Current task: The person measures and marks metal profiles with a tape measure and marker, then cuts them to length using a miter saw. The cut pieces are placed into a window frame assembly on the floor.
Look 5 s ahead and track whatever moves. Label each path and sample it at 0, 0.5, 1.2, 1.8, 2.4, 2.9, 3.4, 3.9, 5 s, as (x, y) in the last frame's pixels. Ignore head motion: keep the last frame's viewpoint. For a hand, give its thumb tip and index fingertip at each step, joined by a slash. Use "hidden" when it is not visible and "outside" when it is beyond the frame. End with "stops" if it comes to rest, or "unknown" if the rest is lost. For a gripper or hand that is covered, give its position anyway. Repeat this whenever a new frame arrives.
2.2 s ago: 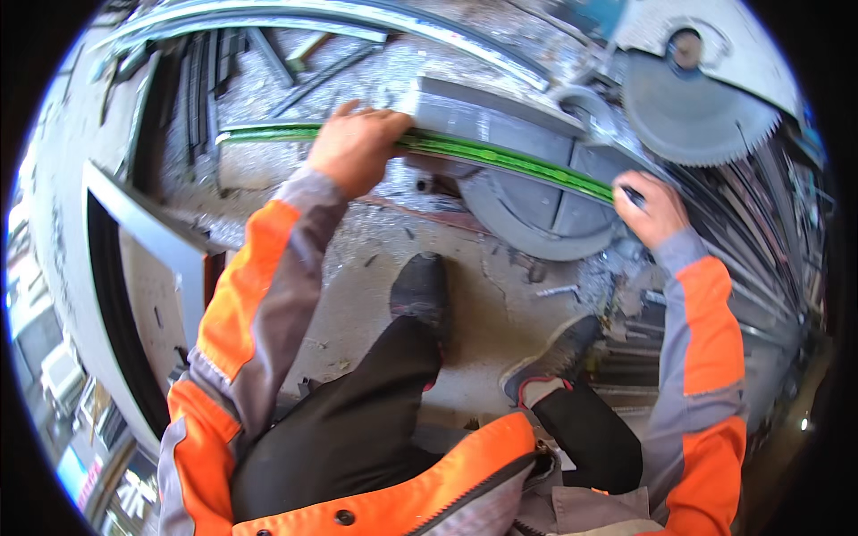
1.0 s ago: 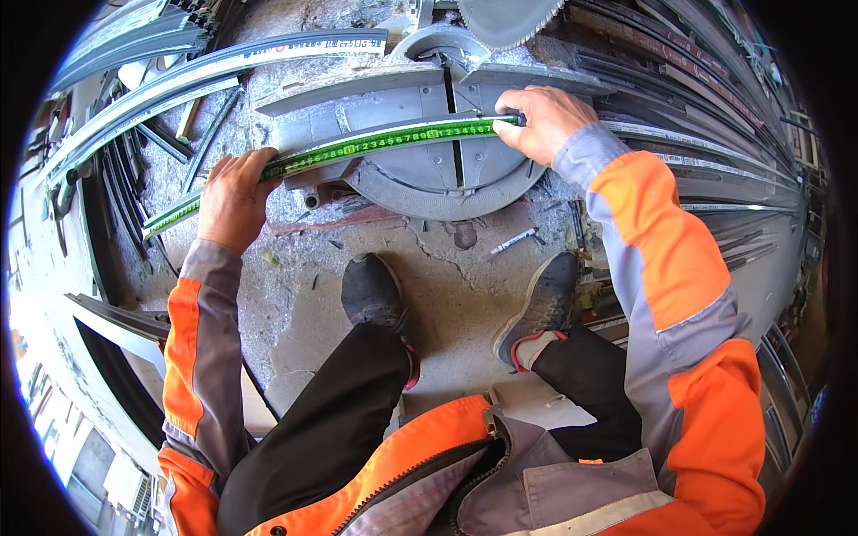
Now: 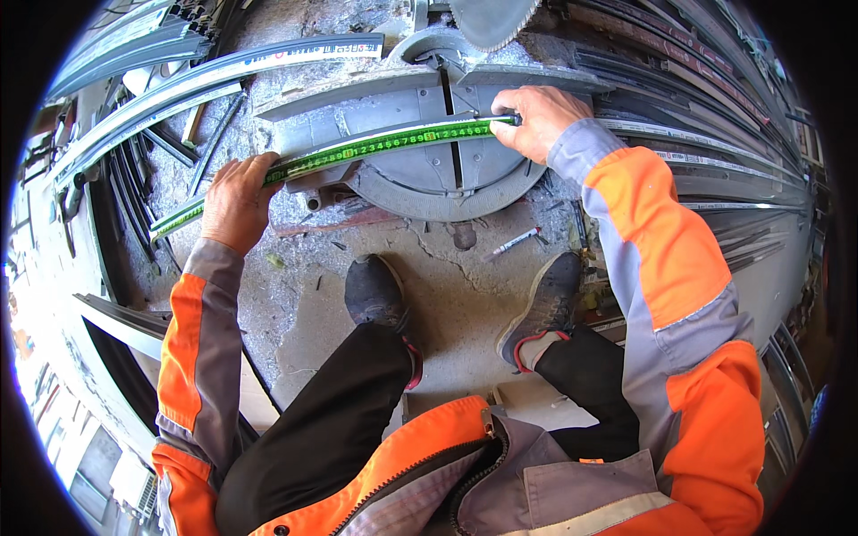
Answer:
green tape measure with black case: (382, 142) (373, 146) (353, 144) (198, 269) (226, 351) (168, 328) (153, 330) (152, 336) (159, 336)
long gray metal profile: (483, 117) (489, 116) (493, 109) (478, 84) stops
left hand: (275, 182)/(272, 158) (278, 184)/(275, 158) (289, 184)/(277, 146) (286, 298)/(255, 292) (240, 398)/(201, 387) (145, 334)/(165, 322) (131, 312)/(139, 309) (125, 316)/(134, 314) (118, 322)/(123, 308)
right hand: (497, 128)/(505, 113) (501, 129)/(510, 106) (506, 124)/(520, 107) (492, 285)/(481, 255) (432, 331)/(431, 314) (306, 347)/(314, 331) (297, 394)/(292, 367) (288, 401)/(277, 376) (273, 381)/(256, 357)

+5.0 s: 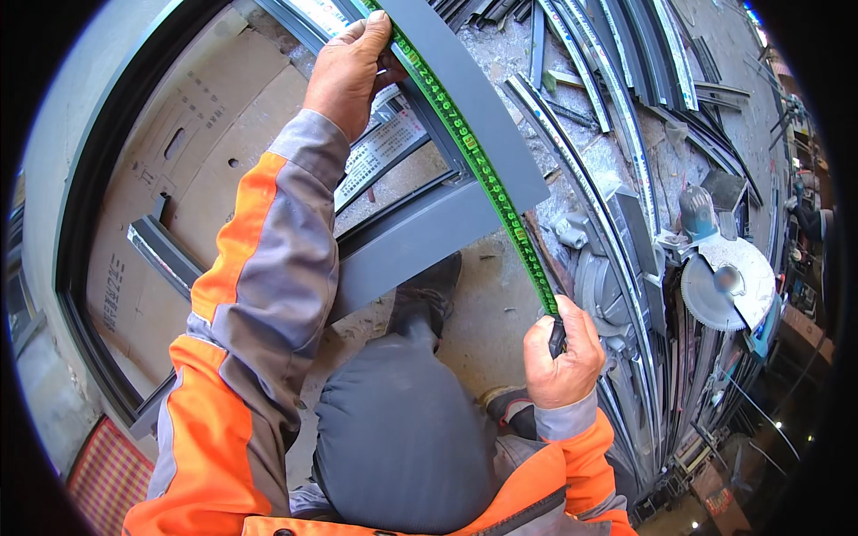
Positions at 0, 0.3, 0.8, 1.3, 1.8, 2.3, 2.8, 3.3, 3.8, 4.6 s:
green tape measure with black case: (463, 134) (466, 137) (469, 139) (467, 140) (469, 134) (616, 263) (624, 257) (580, 241) (556, 250) (555, 248)
long gray metal profile: (625, 261) (625, 261) (625, 261) (625, 261) (625, 261) (625, 261) (625, 261) (615, 298) stops
left hand: (385, 17)/(404, 24) (382, 17)/(403, 25) (383, 16)/(407, 24) (379, 16)/(401, 25) (370, 4)/(388, 15) (571, 99)/(560, 125) (660, 271)/(641, 262) (630, 246)/(620, 225) (593, 247)/(596, 222) (608, 255)/(596, 228)
right hand: (546, 324)/(557, 299) (546, 324)/(557, 298) (547, 325)/(557, 298) (546, 324)/(555, 298) (554, 314)/(564, 292) (612, 379)/(628, 368) (629, 373)/(635, 366) (636, 343)/(638, 335) (633, 345)/(634, 336) (633, 349)/(633, 341)

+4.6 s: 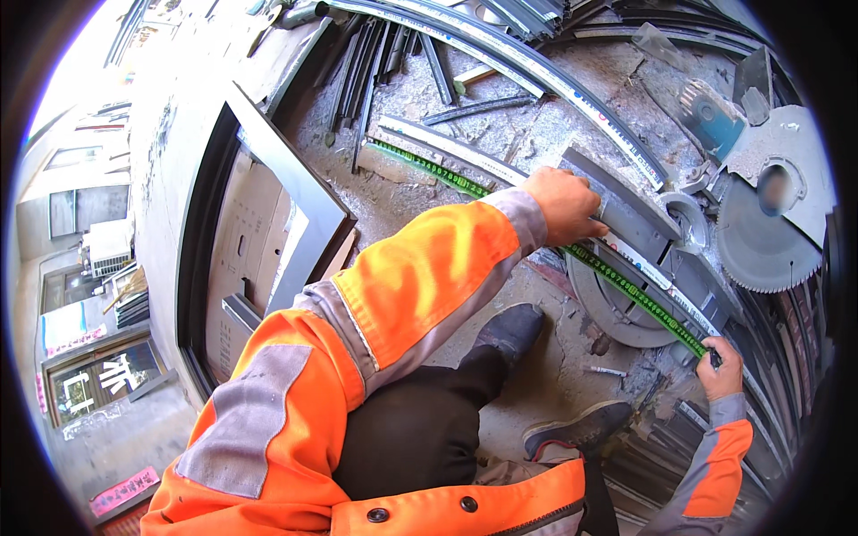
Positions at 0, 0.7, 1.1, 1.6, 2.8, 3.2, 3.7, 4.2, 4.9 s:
green tape measure with black case: (576, 252) (598, 234) (600, 233) (597, 233) (614, 244) (616, 245) (616, 246) (615, 247) (608, 240)
long gray metal profile: (677, 296) (679, 287) (681, 293) (677, 291) (661, 280) (662, 282) (663, 283) (660, 280) (650, 271)
left hand: (599, 237)/(578, 211) (581, 246)/(581, 216) (584, 241)/(582, 213) (582, 241)/(580, 213) (564, 220)/(577, 202) (558, 219)/(593, 205) (546, 217)/(600, 210) stops
right hand: (709, 356)/(708, 345) (720, 344)/(718, 333) (720, 338)/(719, 328) (719, 337)/(718, 327) (706, 331)/(708, 324) (705, 332)/(709, 326) (704, 335)/(710, 318) (702, 329)/(702, 313) (673, 297)/(681, 294)

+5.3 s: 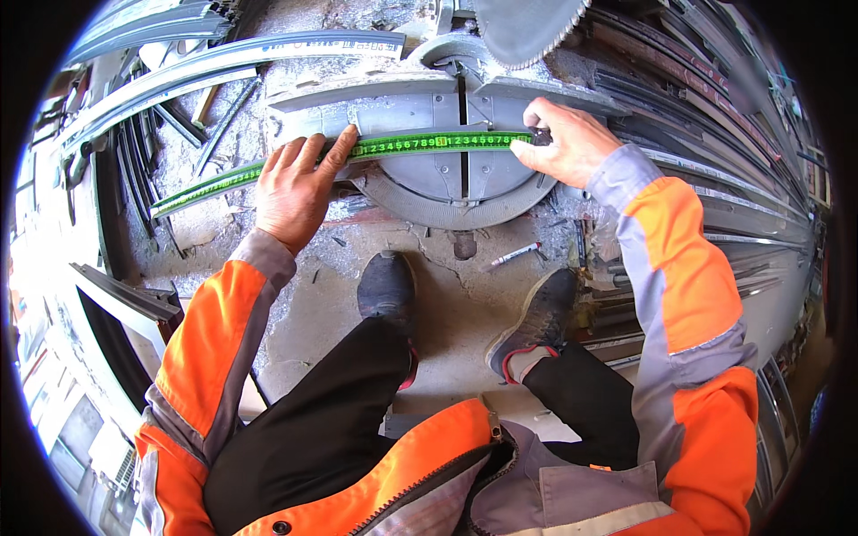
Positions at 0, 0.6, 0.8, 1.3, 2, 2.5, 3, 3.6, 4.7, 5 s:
green tape measure with black case: (389, 145) (367, 148) (377, 146) (376, 149) (374, 147) (373, 161) (378, 176) (406, 169) (312, 178) (331, 178)
long gray metal profile: (509, 129) (475, 127) (483, 128) (481, 129) (482, 129) (481, 138) (485, 153) stops
left hand: (320, 171)/(357, 127) (326, 177)/(352, 131) (338, 171)/(361, 126) (344, 170)/(358, 125) (327, 169)/(346, 128) (335, 178)/(339, 147) (338, 193)/(340, 160) (392, 203)/(407, 154) (491, 217)/(487, 162) (485, 216)/(484, 163)
right hand: (516, 144)/(535, 123) (498, 140)/(512, 126) (508, 141)/(522, 129) (508, 140)/(519, 134) (495, 143)/(506, 133) (492, 155)/(504, 135) (493, 166)/(505, 155) (489, 166)/(499, 148) (506, 162)/(509, 144) (502, 161)/(506, 142)

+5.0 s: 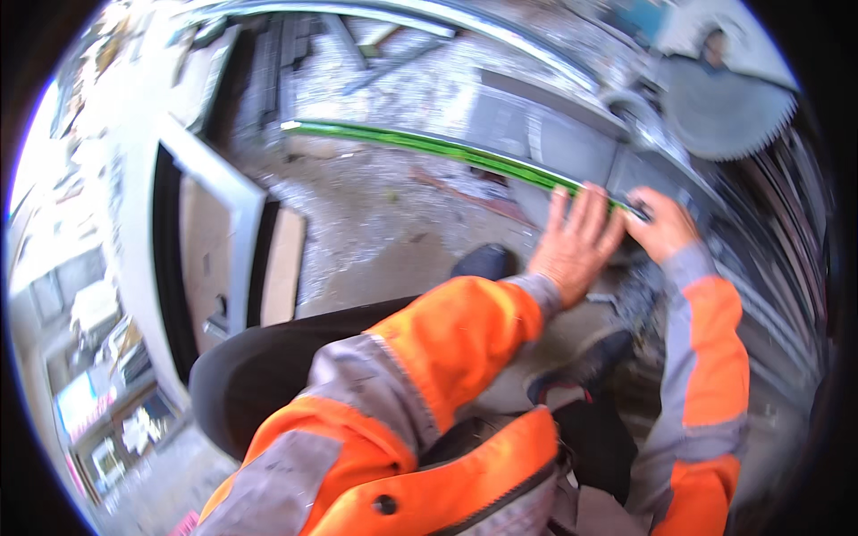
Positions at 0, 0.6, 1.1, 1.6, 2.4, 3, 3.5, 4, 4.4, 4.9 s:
green tape measure with black case: (483, 158) (516, 170) (523, 171) (539, 177) (539, 175) (528, 174) stops
long gray metal profile: (619, 198) (647, 214) stops
white marker with red end: (603, 297) (603, 297) (603, 297) (603, 297) (638, 297) (640, 278) (646, 277) (717, 247) (680, 204) (670, 204)
translucent marker cap: hidden hidden hidden (595, 304) (623, 291) (620, 273) stops
right hand: (629, 216)/(636, 203) (630, 218)/(645, 207) (632, 218)/(656, 215) (639, 286)/(638, 294) (632, 286)/(628, 292) (621, 272)/(629, 266) (629, 267)/(632, 268) (696, 229)/(701, 222) (654, 197)/(658, 196) (644, 201)/(647, 198)

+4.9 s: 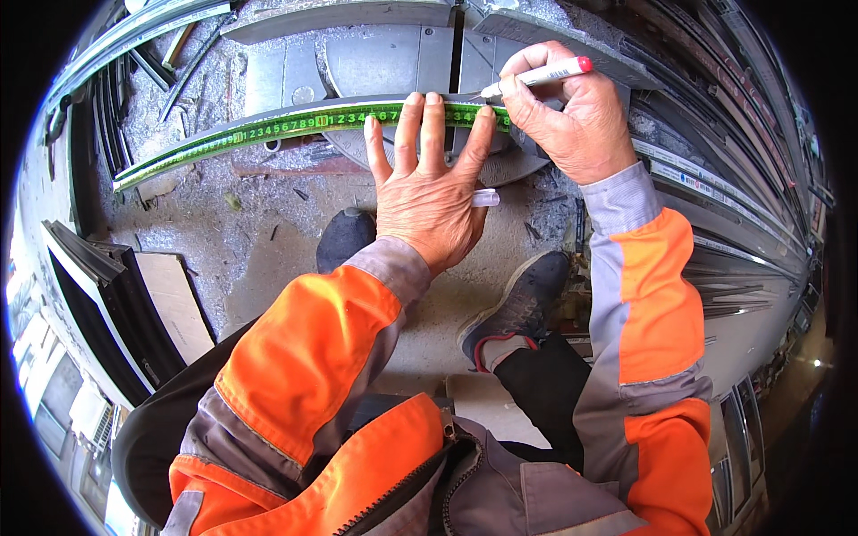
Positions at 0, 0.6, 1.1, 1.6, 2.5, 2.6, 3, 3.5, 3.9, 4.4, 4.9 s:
white marker with red end: (536, 76) (534, 78) (530, 78) (529, 78) (529, 77) (529, 77) (528, 77) (528, 76) (528, 75) (622, 139) (553, 189)
right hand: (501, 87)/(506, 82) (499, 89)/(505, 86) (497, 87)/(505, 87) (495, 88)/(504, 88) (497, 89)/(500, 84) (498, 88)/(501, 84) (496, 91)/(499, 83) (496, 90)/(499, 82) (498, 85)/(499, 78) (578, 128)/(584, 123) (514, 191)/(523, 187)

